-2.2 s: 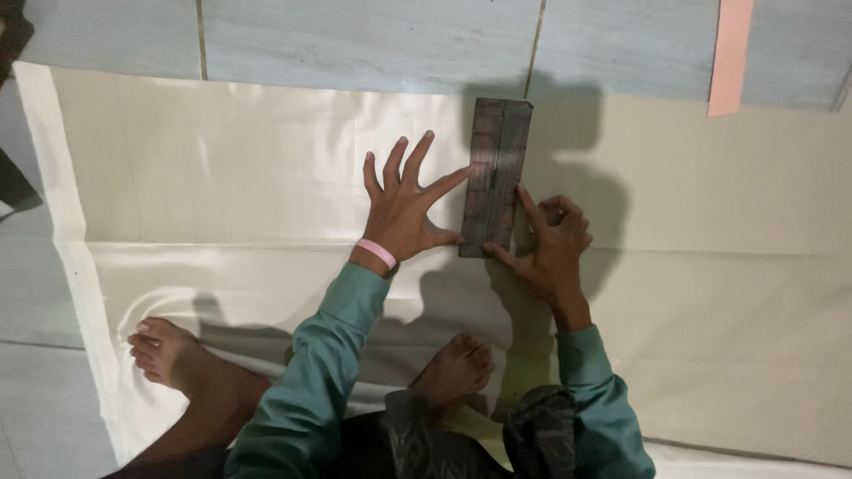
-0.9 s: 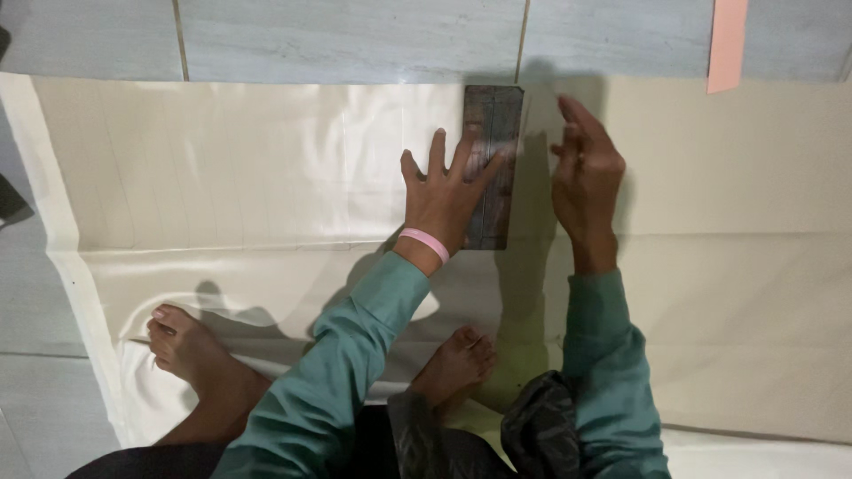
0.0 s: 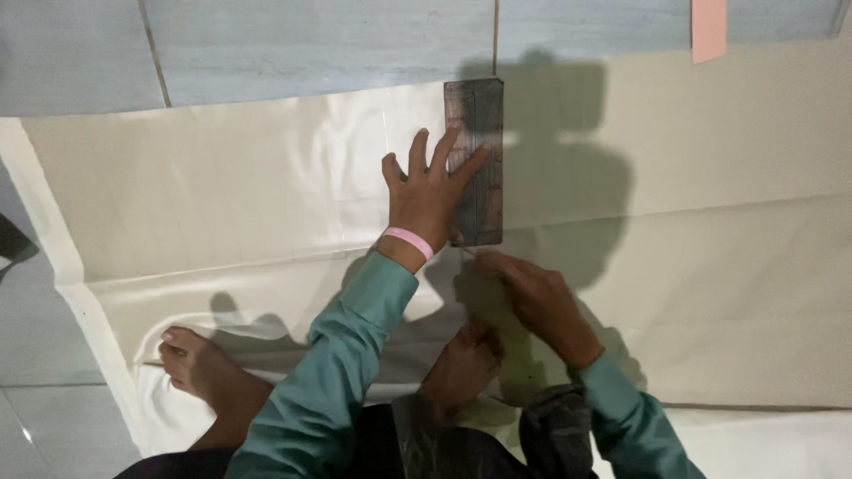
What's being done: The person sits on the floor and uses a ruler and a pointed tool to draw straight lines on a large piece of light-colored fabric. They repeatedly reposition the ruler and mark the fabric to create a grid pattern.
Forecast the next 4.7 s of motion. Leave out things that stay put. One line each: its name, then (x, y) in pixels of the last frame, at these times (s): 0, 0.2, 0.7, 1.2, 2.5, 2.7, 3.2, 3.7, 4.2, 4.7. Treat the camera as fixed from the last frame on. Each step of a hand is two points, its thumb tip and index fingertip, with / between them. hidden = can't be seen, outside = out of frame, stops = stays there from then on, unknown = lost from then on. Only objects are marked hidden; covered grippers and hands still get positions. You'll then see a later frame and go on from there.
dark rectangular ruler: (477, 162) (475, 161) (476, 163) (405, 147) (523, 152) (524, 153) (520, 153) (522, 150) stops
thin pointed metal tool: (473, 253) (526, 235) (542, 231) (559, 228) hidden hidden hidden (595, 143) (570, 82) (519, 251)
left hand: (457, 240)/(485, 145) (455, 243)/(482, 143) (454, 237)/(470, 137) (421, 161)/(400, 124) (495, 234)/(494, 144) (495, 232)/(495, 142) (493, 234)/(494, 145) (499, 225)/(521, 141) (502, 230)/(537, 143) (505, 236)/(541, 142)
right hand: (511, 274)/(489, 256) (544, 256)/(535, 241) (496, 237)/(479, 211) (591, 235)/(579, 232) (514, 238)/(549, 182) (516, 236)/(550, 181) (514, 237)/(547, 182) (638, 136)/(614, 136) (587, 103)/(577, 88) (547, 273)/(539, 254)

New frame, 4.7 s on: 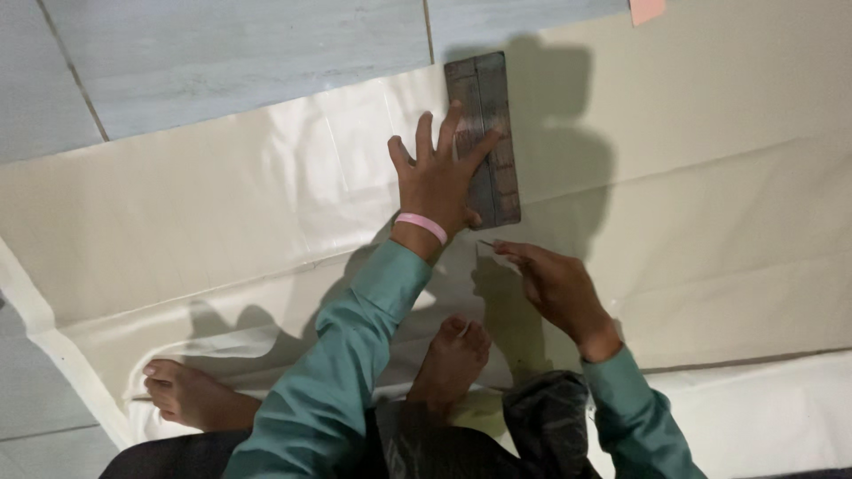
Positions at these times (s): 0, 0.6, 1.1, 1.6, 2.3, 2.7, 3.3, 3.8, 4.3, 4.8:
dark rectangular ruler: (485, 141) (493, 149) (511, 143) (534, 124) stops
thin pointed metal tool: (490, 245) (524, 217) (555, 192) (599, 198) (596, 194) (596, 183) (574, 46) (575, 227) (588, 194) (614, 177)
left hand: (477, 231)/(497, 132) (483, 236)/(468, 124) (502, 235)/(515, 140) (521, 223)/(537, 127) (523, 226)/(536, 126) (526, 223)/(537, 126) (524, 217)/(535, 128) (522, 220)/(535, 129) (519, 222)/(530, 123) (519, 219)/(519, 108)
right hand: (521, 264)/(509, 246) (523, 152)/(514, 133) (577, 215)/(563, 198) (633, 212)/(610, 198) (627, 206)/(605, 192) (623, 193)/(601, 181) (596, 66)/(583, 51) (589, 235)/(580, 217) (607, 207)/(598, 193) (564, 224)/(553, 207)

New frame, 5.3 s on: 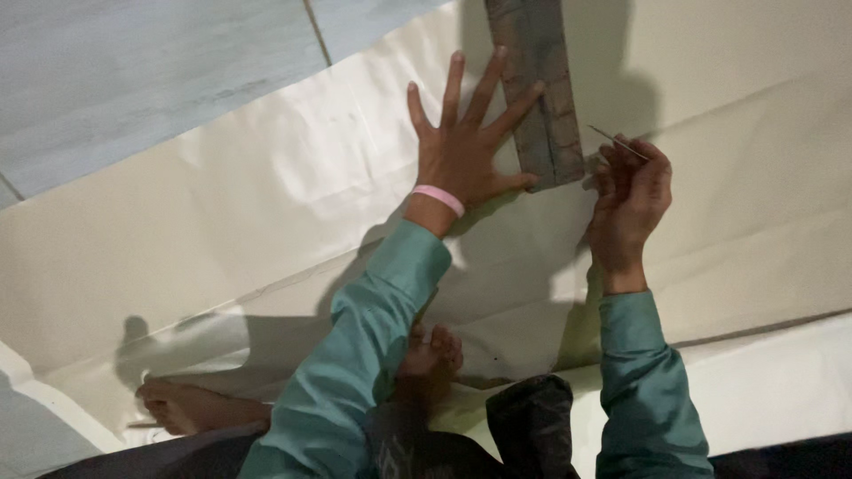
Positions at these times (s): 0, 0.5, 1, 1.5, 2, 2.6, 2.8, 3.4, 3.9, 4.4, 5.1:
dark rectangular ruler: (535, 90) (530, 93) (529, 94) (528, 93) (525, 91) (525, 93) (527, 94) (535, 117) (495, 168) (502, 232) (437, 207)
thin pointed metal tool: (618, 142) (609, 145) (609, 142) (586, 23) hidden hidden hidden (596, 222) hidden hidden hidden
left hand: (536, 194)/(542, 89) (531, 200)/(535, 92) (531, 196)/(535, 92) (533, 187)/(533, 89) (529, 186)/(530, 88) (529, 193)/(528, 92) (526, 192)/(513, 81) (522, 201)/(566, 123) (495, 134)/(473, 115) (480, 242)/(462, 200) (421, 253)/(396, 178)
right hand: (662, 162)/(635, 145) (650, 159)/(626, 144) (651, 157)/(624, 142) (632, 49)/(610, 29) (584, 123)/(570, 95) (627, 176)/(609, 176) (628, 112)/(609, 105) (630, 251)/(616, 235) outside (567, 318)/(584, 272) (451, 285)/(473, 223)

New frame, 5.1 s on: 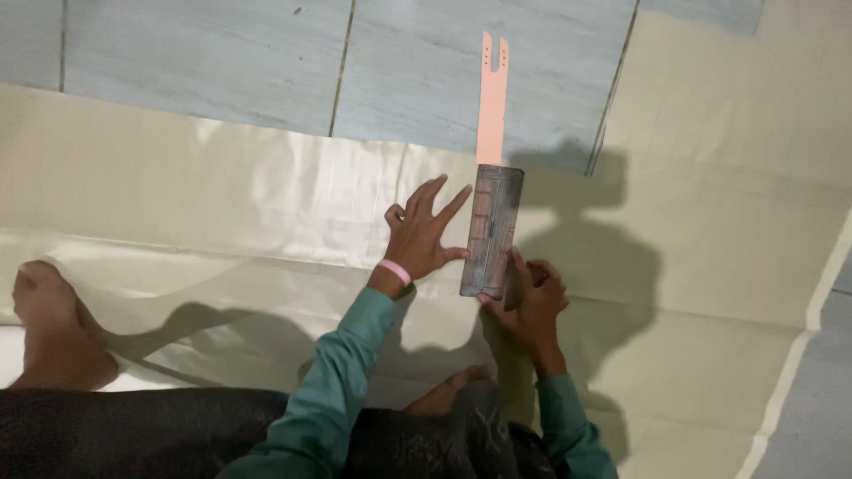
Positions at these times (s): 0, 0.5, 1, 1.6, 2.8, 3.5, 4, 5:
dark rectangular ruler: (491, 232) (492, 223) (492, 225) (490, 221) (491, 214) (495, 219) (497, 205) (535, 206)
thin pointed metal tool: hidden hidden hidden hidden (494, 299) (517, 180) (536, 235) (572, 246)
left hand: (468, 264)/(471, 198) (466, 281)/(473, 205) (466, 279)/(473, 204) (464, 286)/(473, 201) (465, 271)/(503, 208) (468, 276)/(493, 190) (472, 277)/(492, 203) (511, 276)/(535, 202)
right hand: (480, 301)/(513, 254) (480, 299)/(514, 246) (483, 295)/(516, 242) (478, 294)/(512, 240) (511, 316)/(502, 295) (530, 214)/(523, 198) (561, 262)/(550, 249) (601, 256)/(583, 245)

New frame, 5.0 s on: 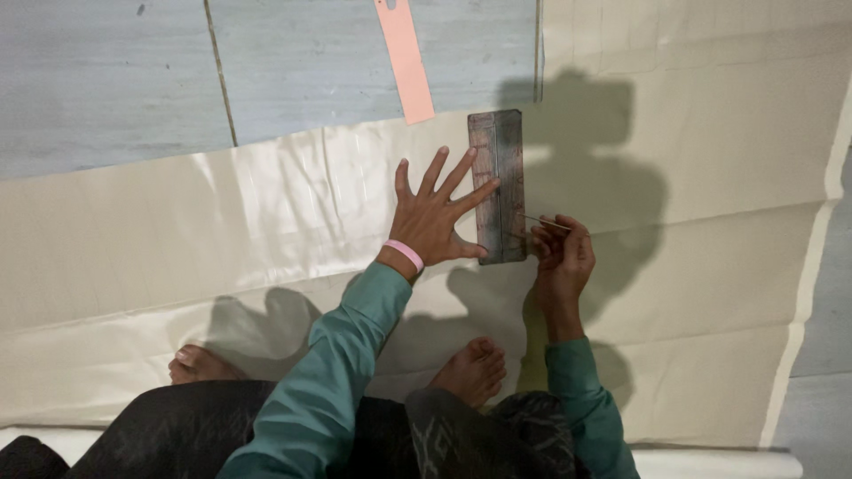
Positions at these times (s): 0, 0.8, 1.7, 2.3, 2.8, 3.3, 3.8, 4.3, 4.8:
dark rectangular ruler: (498, 186) (497, 178) (496, 179) (493, 179) (491, 178) (519, 185) (548, 164) stops
thin pointed metal tool: (547, 222) (537, 111) (524, 130) (495, 261) (539, 237) (584, 213) (603, 209) (599, 208) (602, 189)
left hand: (484, 265)/(497, 182) (481, 256)/(502, 172) (480, 257)/(499, 172) (477, 256)/(498, 168) (478, 257)/(473, 152) (506, 258)/(520, 175) (533, 246)/(550, 161) stops
right hand: (578, 229)/(559, 219) (563, 130)/(549, 116) (540, 166)/(533, 147) (530, 280)/(513, 257) (515, 192)/(503, 172) (609, 215)/(587, 205) (632, 217)/(610, 206) (632, 216)/(609, 205) (630, 196)/(616, 180)

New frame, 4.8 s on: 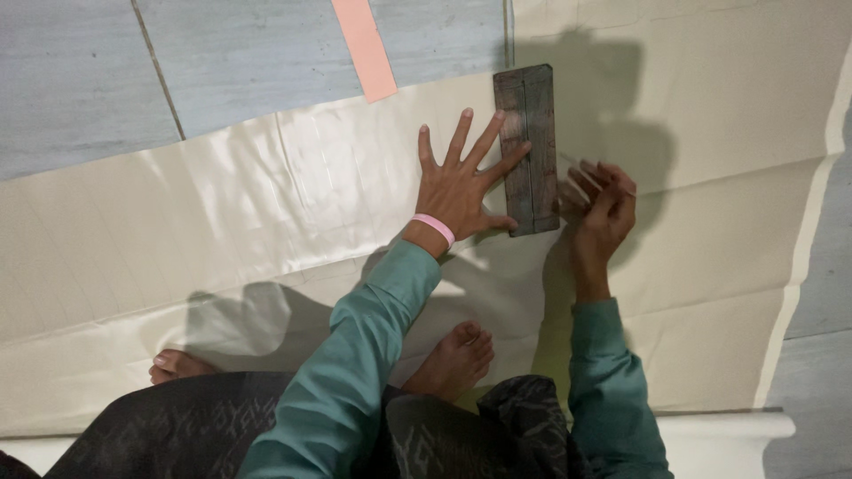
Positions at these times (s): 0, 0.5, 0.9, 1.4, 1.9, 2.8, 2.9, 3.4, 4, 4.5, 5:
dark rectangular ruler: (527, 150) (530, 151) (532, 151) (528, 149) (527, 155) hidden hidden hidden hidden (533, 191) (533, 191)
thin pointed metal tool: (586, 174) (566, 79) (569, 249) (557, 239) hidden hidden hidden (308, 339) (263, 332) hidden hidden
left hand: (514, 239)/(527, 149) (514, 233)/(528, 148) (515, 234)/(529, 149) (511, 234)/(525, 148) (510, 236)/(514, 136) (194, 272)/(180, 261) (121, 315)/(84, 307) (146, 350)/(79, 329) (188, 325)/(173, 299) (278, 315)/(281, 289) (316, 279)/(322, 268)
right hand: (615, 182)/(600, 165) (589, 95)/(575, 80) (584, 252)/(573, 237) (579, 251)/(563, 240) (601, 194)/(587, 185) (574, 226)/(566, 209) (556, 216)/(547, 194) (324, 340)/(286, 311) (272, 337)/(243, 286) (490, 371)/(441, 311) (405, 307)/(391, 264)

